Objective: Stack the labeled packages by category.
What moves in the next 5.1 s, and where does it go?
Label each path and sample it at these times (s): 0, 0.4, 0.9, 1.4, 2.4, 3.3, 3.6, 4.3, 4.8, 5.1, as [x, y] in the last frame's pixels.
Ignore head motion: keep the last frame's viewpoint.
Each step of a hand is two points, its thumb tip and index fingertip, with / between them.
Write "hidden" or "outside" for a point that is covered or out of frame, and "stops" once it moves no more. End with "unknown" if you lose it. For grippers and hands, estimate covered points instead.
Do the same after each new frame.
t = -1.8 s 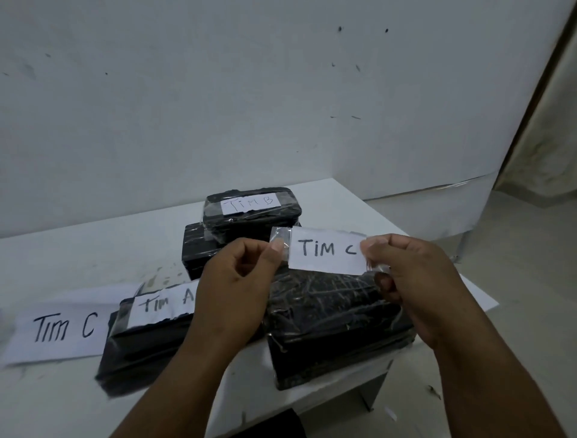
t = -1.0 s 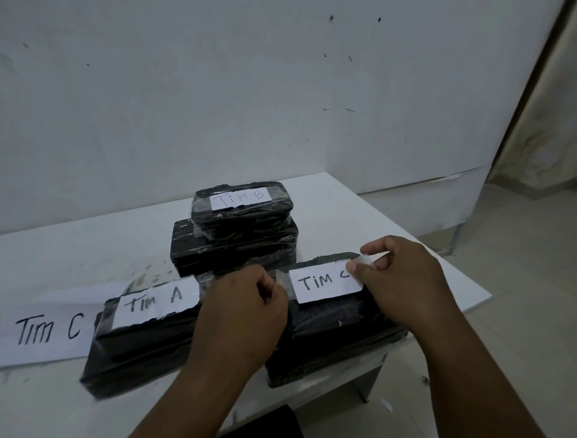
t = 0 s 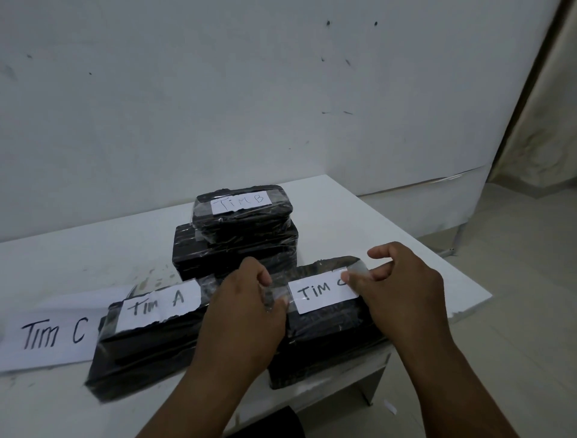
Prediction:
small taped 'TIM C' label: [323, 290] [324, 289] [325, 291] [322, 291] [327, 285] [269, 160] [90, 132] [18, 194] [77, 217] [91, 227]
black wrapped package stack, Tim C: [327, 325] [327, 325] [327, 325] [327, 325] [333, 329] [250, 225] [13, 194] outside [63, 244] [84, 251]
left hand: [286, 293]/[270, 284] [288, 297]/[304, 284] [278, 318]/[290, 302] [273, 325]/[278, 303] [300, 319]/[260, 280] [198, 212]/[187, 199] outside outside [14, 224]/[14, 233] [46, 247]/[27, 247]
right hand: [344, 269]/[370, 251] [366, 263]/[380, 244] [313, 306]/[355, 255] [317, 299]/[343, 256] [366, 285]/[365, 284] [325, 158]/[327, 187] [134, 128]/[146, 170] [44, 208]/[55, 219] [103, 220]/[98, 225] [117, 229]/[114, 234]

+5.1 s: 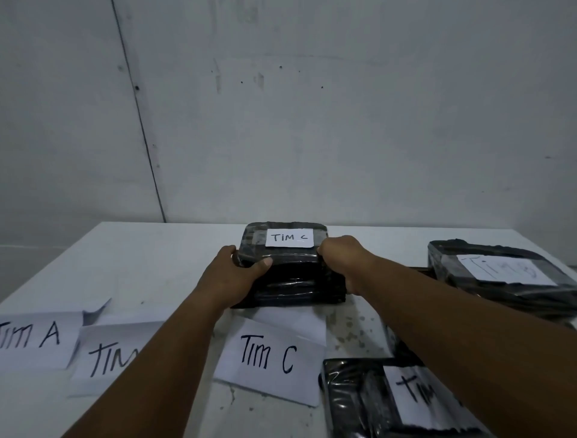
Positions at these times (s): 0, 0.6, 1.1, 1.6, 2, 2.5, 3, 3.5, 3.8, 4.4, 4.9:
small taped 'TIM C' label: [289, 238] [303, 235] [301, 229] stops
black wrapped package stack, Tim C: [288, 266] [297, 264] [290, 259] [306, 272] stops
black wrapped package stack, Tim B: [496, 287] [496, 287] [496, 287] [496, 287] [496, 287] [496, 287] [496, 287] [496, 287] [496, 307] [508, 294] [451, 201]
folded paper 'Tim C' sign: [270, 356] [270, 356] [270, 356] [278, 350] [281, 343] stops
left hand: [270, 257]/[243, 247] [263, 269]/[255, 257] [308, 339]/[290, 304] [272, 332]/[277, 337] [299, 351]/[287, 301] [360, 371]/[353, 359] [424, 387]/[393, 376] [501, 290]/[437, 254] [487, 271]/[429, 251] [498, 259]/[424, 271] [406, 151]/[348, 186]
right hand: [323, 251]/[320, 256] [331, 254]/[329, 259] [327, 236]/[332, 244] [315, 335]/[322, 317] [330, 335]/[335, 340] [455, 325]/[437, 318] [526, 367]/[526, 357] [563, 277]/outside [553, 281]/outside outside/[564, 280] [501, 183]/[489, 179]

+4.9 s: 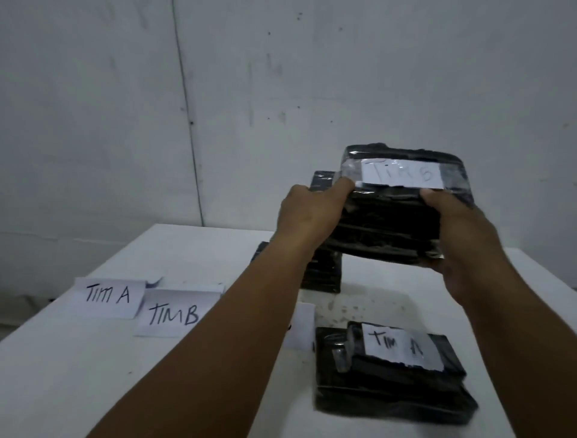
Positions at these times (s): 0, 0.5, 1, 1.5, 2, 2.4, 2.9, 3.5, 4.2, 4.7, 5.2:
black wrapped package stack, Tim B: [395, 204] [221, 214] [186, 232] [197, 239] [200, 240] [208, 237] stops
black wrapped package stack, Tim A: [393, 372] [393, 372] [393, 372] [393, 372] [393, 372] [393, 372] [393, 372] [379, 364] [367, 338] [231, 239] [89, 216]
left hand: [357, 170]/[330, 194] [179, 187]/[180, 214] [154, 205]/[158, 227] [168, 211]/[170, 231] [166, 204]/[166, 228] [186, 185]/[175, 181] [337, 299]/[319, 276] [372, 347]/[345, 338] [345, 321]/[332, 322] [149, 218]/[149, 214] [38, 193]/[41, 207]
right hand: [422, 192]/[422, 190] [240, 197]/[253, 202] [201, 215]/[214, 222] [212, 223]/[224, 231] [215, 223]/[228, 233] [220, 205]/[241, 216] [358, 291]/[366, 275] [408, 340]/[434, 324] [413, 331]/[436, 293] [238, 227]/[245, 188] [103, 209]/[98, 182]

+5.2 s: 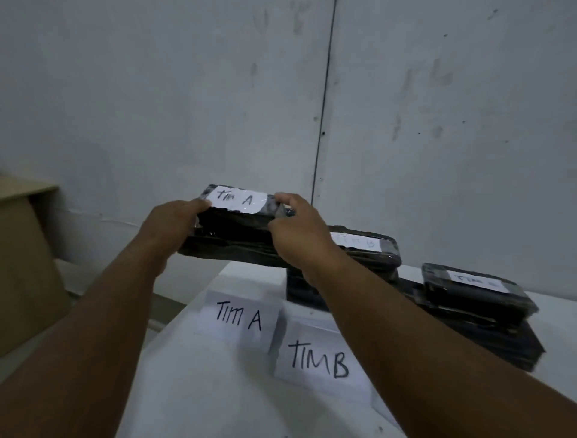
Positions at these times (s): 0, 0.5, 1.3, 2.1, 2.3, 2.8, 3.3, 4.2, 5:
black wrapped package stack, Tim B: [359, 259] [359, 259] [359, 259] [359, 259] [359, 259] [359, 259] [359, 259] [371, 272] [366, 255]
black wrapped package stack, Tim A: [239, 228] [239, 247] [259, 264] [258, 261] [260, 255] [266, 244] [263, 239] [272, 243] [272, 243]
left hand: [209, 200]/[206, 215] [217, 223]/[216, 234] [243, 237]/[240, 231] [242, 278]/[246, 233] [245, 272]/[248, 229] [252, 261]/[253, 222] [258, 237]/[250, 197] [344, 285]/[349, 235] [345, 261]/[350, 224]
right hand: [276, 226]/[270, 194] [261, 244]/[264, 225] [281, 265]/[298, 233] [283, 267]/[286, 245] [281, 260]/[285, 241] [284, 253]/[293, 228] [276, 239]/[291, 210] [402, 291]/[401, 246] [394, 275]/[396, 232]

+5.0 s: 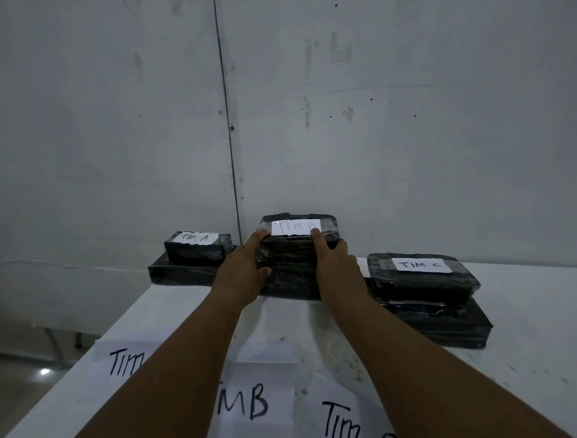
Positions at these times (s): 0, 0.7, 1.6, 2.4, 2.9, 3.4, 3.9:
small taped 'TIM C' label: [421, 266] [421, 266] [421, 266] [421, 266] [416, 264] [408, 250] [405, 243]
black wrapped package stack, Tim C: [426, 298] [426, 298] [426, 298] [426, 298] [408, 296] [400, 278] [399, 270]
folded paper 'Tim C' sign: [347, 415] [347, 415] [363, 427] [410, 437] stops
left hand: [269, 269]/[268, 227] [264, 268]/[251, 206] [383, 388]/[368, 365] [423, 347]/[398, 326] [390, 321]/[374, 259] [387, 294]/[389, 253] [383, 282]/[385, 246]
right hand: [324, 275]/[318, 227] [327, 270]/[322, 210] [428, 436]/[423, 417] [468, 384]/[465, 348] [443, 323]/[463, 260] [432, 299]/[438, 256] [427, 288]/[434, 250]

